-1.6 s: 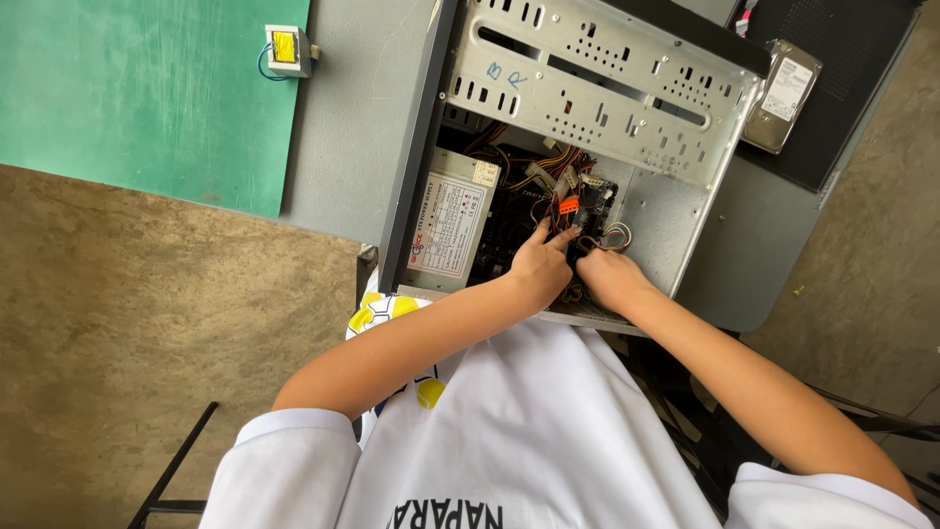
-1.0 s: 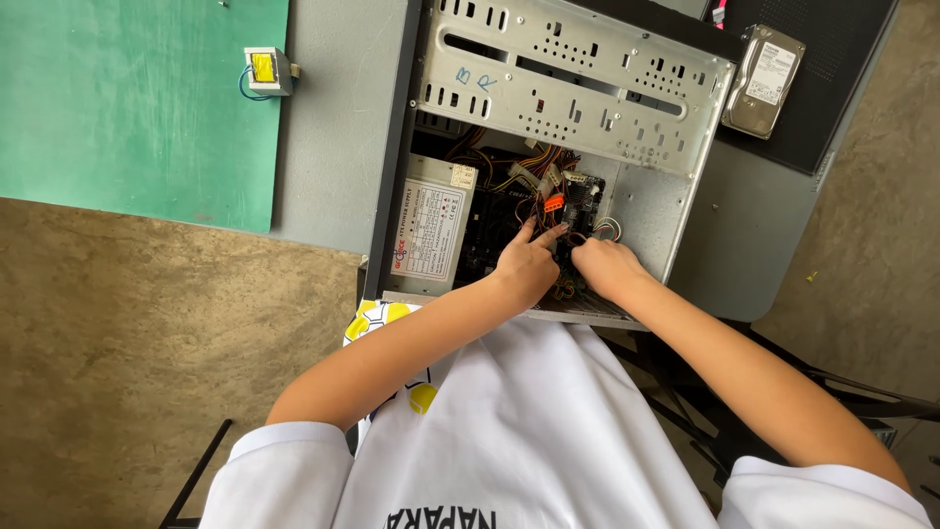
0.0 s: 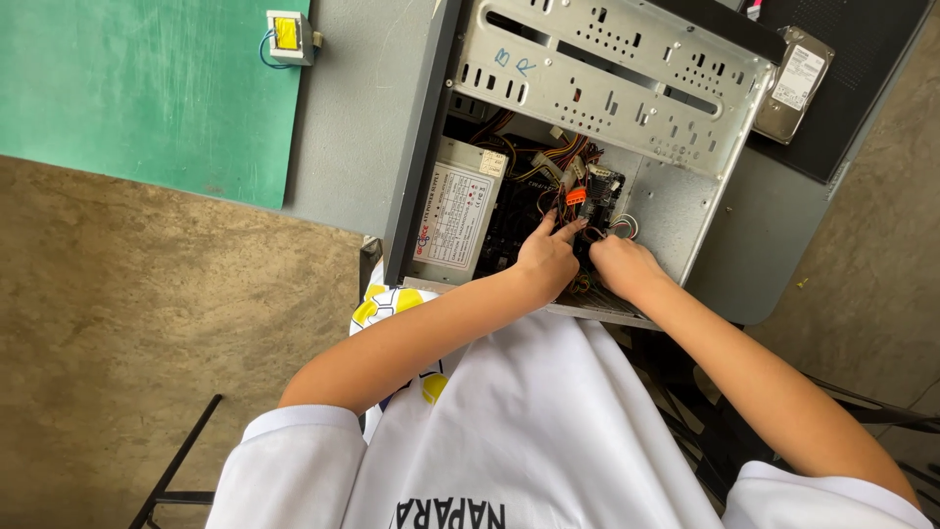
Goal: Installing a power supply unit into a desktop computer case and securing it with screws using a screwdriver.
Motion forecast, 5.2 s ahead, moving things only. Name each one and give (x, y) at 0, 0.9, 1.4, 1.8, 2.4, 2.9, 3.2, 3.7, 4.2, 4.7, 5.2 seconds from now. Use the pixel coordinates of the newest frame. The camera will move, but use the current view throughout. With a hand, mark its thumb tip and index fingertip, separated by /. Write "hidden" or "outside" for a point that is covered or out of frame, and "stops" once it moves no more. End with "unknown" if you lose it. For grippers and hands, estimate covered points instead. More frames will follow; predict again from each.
bundle of power cables with connectors: (557, 166) (557, 166) (554, 171) (553, 175) (552, 178) (570, 182) (557, 175) (563, 178) (563, 171) (562, 174) (566, 166)
left hand: (547, 275)/(552, 271) (566, 275)/(578, 272) (567, 182)/(562, 159) (596, 191)/(567, 157) (597, 196)/(566, 156) (601, 208)/(596, 164) (588, 204)/(577, 163) (579, 194)/(554, 159) (564, 176)/(563, 167) (605, 143)/(589, 120) (564, 146)/(556, 141)
right hand: (608, 257)/(614, 272) (616, 267)/(621, 276) (749, 251)/(741, 235) (745, 245)/(728, 240) (738, 238)/(721, 236) (733, 238)/(716, 236) (729, 240)/(713, 238) (647, 176)/(626, 192) (614, 168)/(607, 180) (619, 164)/(629, 159) (604, 185)/(632, 158)

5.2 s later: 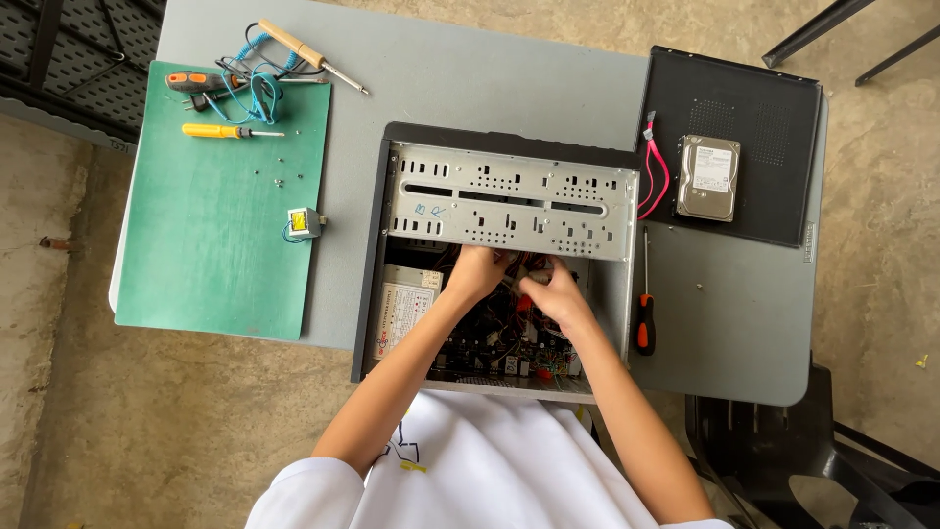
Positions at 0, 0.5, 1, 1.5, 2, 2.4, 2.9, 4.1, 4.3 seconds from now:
bundle of power cables with connectors: (520, 275) (514, 277) (508, 283) (497, 291) (507, 289) stops
left hand: (502, 259)/(496, 257) (485, 287)/(490, 278) (478, 290)/(485, 274) (402, 305)/(415, 288) (386, 314)/(388, 300) stops
right hand: (519, 283)/(551, 259) (520, 296)/(539, 263) (517, 337)/(516, 315) (467, 361)/(466, 359) stops

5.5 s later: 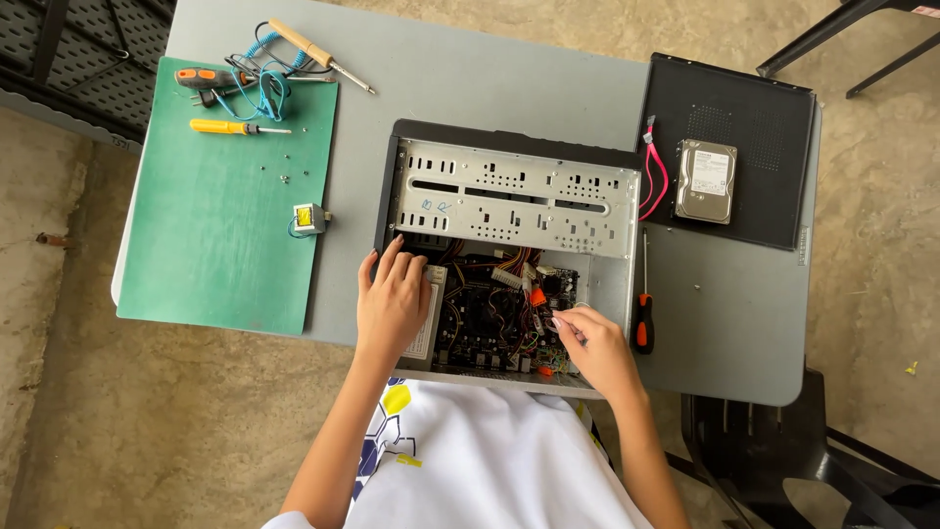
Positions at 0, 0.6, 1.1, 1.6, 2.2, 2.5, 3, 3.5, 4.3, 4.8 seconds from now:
open desktop computer case: (508, 257) (508, 257) (508, 257) (508, 257) (508, 257) (502, 255) (502, 254) (512, 243) (519, 230) (516, 229)
long orange and black screwdriver: (645, 292) (645, 292) (646, 287) (646, 303) (679, 323) (682, 329) (669, 302) (682, 278) (693, 263) (744, 293)
left hand: (422, 276)/(422, 264) (403, 280)/(410, 258) (393, 280)/(410, 254) (392, 279)/(408, 254) (389, 278)/(406, 254) (387, 278)/(404, 253) (388, 280)/(406, 251) (403, 278)/(417, 252) (425, 254)/(421, 259) (422, 256)/(421, 256)
right hand: (558, 325)/(552, 319) (648, 317)/(651, 304) (630, 309)/(655, 310) (645, 331)/(652, 329) (648, 329)/(642, 342) (653, 322)/(631, 331) (615, 324)/(624, 312) (631, 302)/(639, 289) (636, 281)/(644, 274) (703, 290)/(717, 291)

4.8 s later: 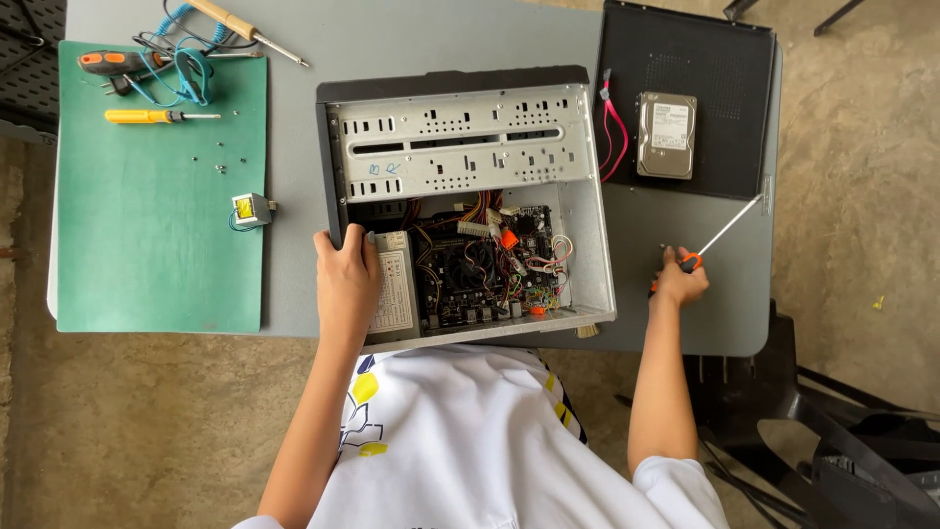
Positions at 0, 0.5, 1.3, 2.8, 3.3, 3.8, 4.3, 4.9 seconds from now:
long orange and black screwdriver: (705, 248) (732, 251) (509, 314) (477, 344) (490, 363) (507, 371) (497, 361) (500, 370)
small silver screw: (662, 247) hidden hidden (426, 266) (428, 296) (445, 291) (442, 281) (442, 299)
left hand: (364, 240)/(363, 240) (361, 249)/(355, 228) (442, 337)/(450, 349) (389, 289)/(392, 275) (366, 320)/(402, 314) (410, 308)/(420, 302) (405, 304)/(412, 295) (405, 321)/(417, 315)
right hand: (667, 248)/(680, 249) (675, 247)/(681, 251) (466, 349)/(472, 335) (503, 382)/(489, 336) (523, 385)/(494, 358) (521, 409)/(516, 365) (522, 400)/(514, 360) (536, 388)/(511, 373)

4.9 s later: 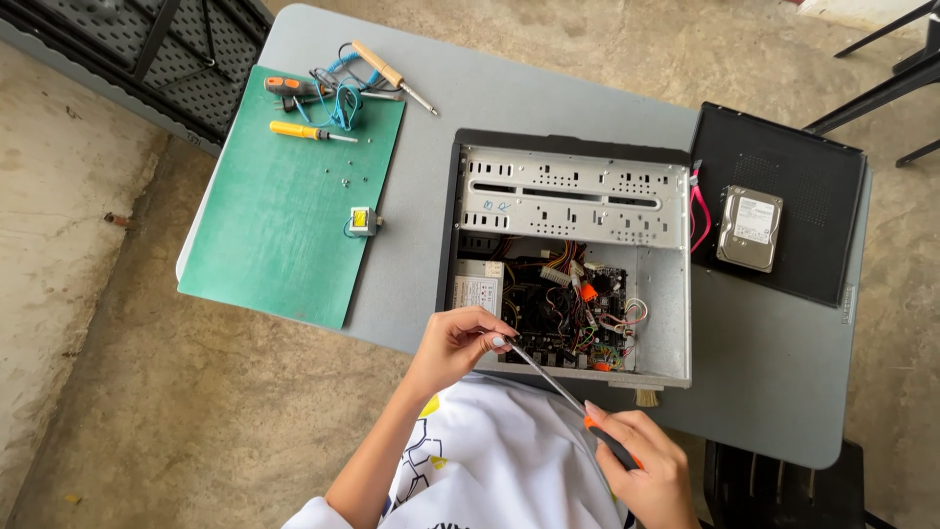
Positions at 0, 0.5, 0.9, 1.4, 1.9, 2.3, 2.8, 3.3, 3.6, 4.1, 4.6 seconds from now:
long orange and black screwdriver: (576, 406) (564, 408) (562, 405) (568, 403) (569, 403) (570, 402) (569, 402) (574, 400) (574, 381) (559, 352) (564, 349)
small silver screw: (505, 338) (507, 331) (513, 333) (520, 334) (520, 335) (519, 333) (521, 335) (530, 338) (537, 317) (525, 290) (538, 284)
left hand: (504, 337)/(511, 336) (511, 339)/(523, 344) (518, 343)/(530, 346) (516, 337)/(526, 334) (520, 343)/(526, 339) (517, 335)/(527, 326) (518, 340)/(521, 335) (518, 362)/(525, 319) (478, 287)/(484, 290) (487, 257)/(476, 260) (503, 262)/(471, 269)
right hand: (608, 432)/(590, 409) (580, 441)/(580, 402) (570, 439)/(571, 402) (576, 437)/(577, 401) (576, 437)/(577, 401) (576, 435)/(578, 400) (577, 434)/(576, 400) (572, 429)/(580, 410) (567, 402)/(582, 394) (553, 379)/(567, 369) (553, 376)/(572, 361)

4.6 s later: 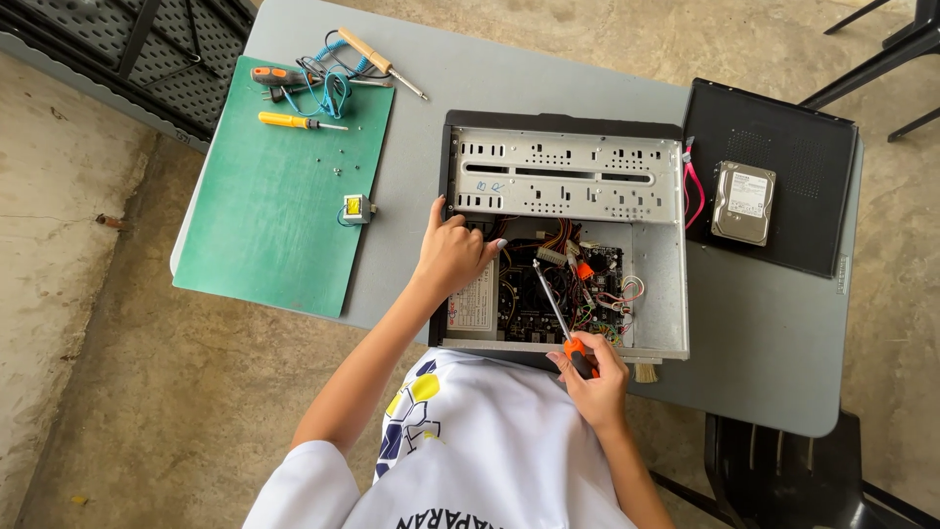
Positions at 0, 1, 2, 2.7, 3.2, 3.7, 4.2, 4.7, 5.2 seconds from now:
open desktop computer case: (561, 235) (561, 234) (577, 260) (580, 279) (578, 277) (580, 277) (580, 276) (585, 275) (588, 278)
long orange and black screwdriver: (564, 326) (572, 319) (606, 296) (608, 303) (605, 307) stops
small silver screw: (536, 263) (551, 245) (573, 200) (571, 210) (566, 216) (564, 216) (560, 221) stops
grey power supply unit: (473, 294) (473, 294) (473, 294) (473, 294) (473, 294) (478, 321) stops
left hand: (501, 242)/(469, 251) (507, 237)/(478, 247) (516, 239)/(484, 258) (519, 264)/(471, 284) (507, 275)/(491, 283) (516, 280)/(495, 268) (514, 273)/(496, 267) (513, 287)/(507, 279) (521, 275)/(510, 272)
right hand: (554, 353)/(573, 338) (554, 350)/(579, 329) (591, 350)/(618, 322) (596, 367)/(620, 335) stops

